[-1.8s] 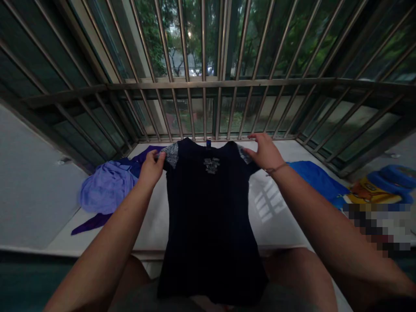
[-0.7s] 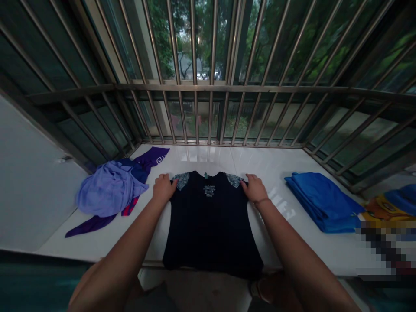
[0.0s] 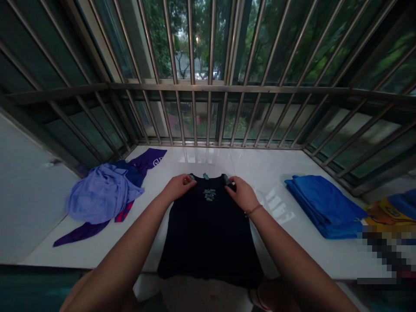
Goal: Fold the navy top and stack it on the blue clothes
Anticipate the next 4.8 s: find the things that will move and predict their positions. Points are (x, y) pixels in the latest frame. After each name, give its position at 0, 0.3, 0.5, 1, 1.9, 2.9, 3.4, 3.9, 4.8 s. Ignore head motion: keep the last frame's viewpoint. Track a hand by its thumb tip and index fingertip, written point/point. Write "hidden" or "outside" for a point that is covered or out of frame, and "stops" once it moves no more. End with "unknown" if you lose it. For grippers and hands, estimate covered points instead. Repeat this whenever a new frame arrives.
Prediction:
navy top: (210, 227) (209, 229) (210, 229) (213, 221) (210, 254) (209, 216) (216, 190) (218, 217) (217, 217)
left hand: (193, 183)/(189, 185) (193, 179)/(189, 183) (198, 181)/(192, 182) (192, 171)/(196, 167) (148, 276)/(157, 269) (192, 204)/(187, 200) (185, 198)/(188, 193) (168, 241)/(183, 235) (176, 242)/(178, 243)
right hand: (228, 188)/(229, 182) (228, 184)/(228, 185) (222, 184)/(226, 181) (236, 174)/(231, 171) (280, 291)/(276, 292) (226, 201)/(228, 200) (250, 197)/(245, 190) (266, 228)/(261, 228) (267, 227)/(264, 225)

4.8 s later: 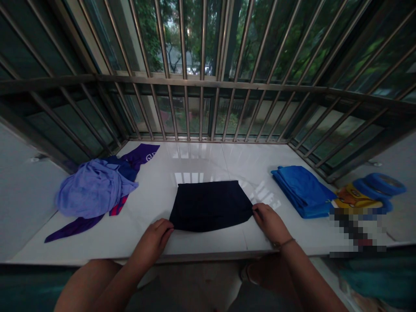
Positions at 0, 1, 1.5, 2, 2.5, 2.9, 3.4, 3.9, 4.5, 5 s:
navy top: (211, 205) (209, 207) (210, 207) (211, 208) (211, 208) (214, 211) (210, 211) (210, 211) (245, 178) (309, 183)
left hand: (172, 229)/(174, 231) (167, 230)/(171, 226) (166, 229)/(169, 229) (164, 233)/(170, 229) (182, 220)/(184, 210) (177, 212)/(184, 211) (198, 193)/(198, 185) (202, 230)/(207, 216) (189, 251)/(194, 232) (190, 250)/(194, 232)
right hand: (254, 211)/(252, 210) (255, 216)/(253, 214) (258, 207)/(256, 204) (256, 215)/(260, 222) (239, 207)/(243, 205) (237, 193)/(235, 184) (187, 237)/(184, 236) (217, 207)/(227, 201) (258, 174)/(256, 170) (281, 178)/(271, 179)

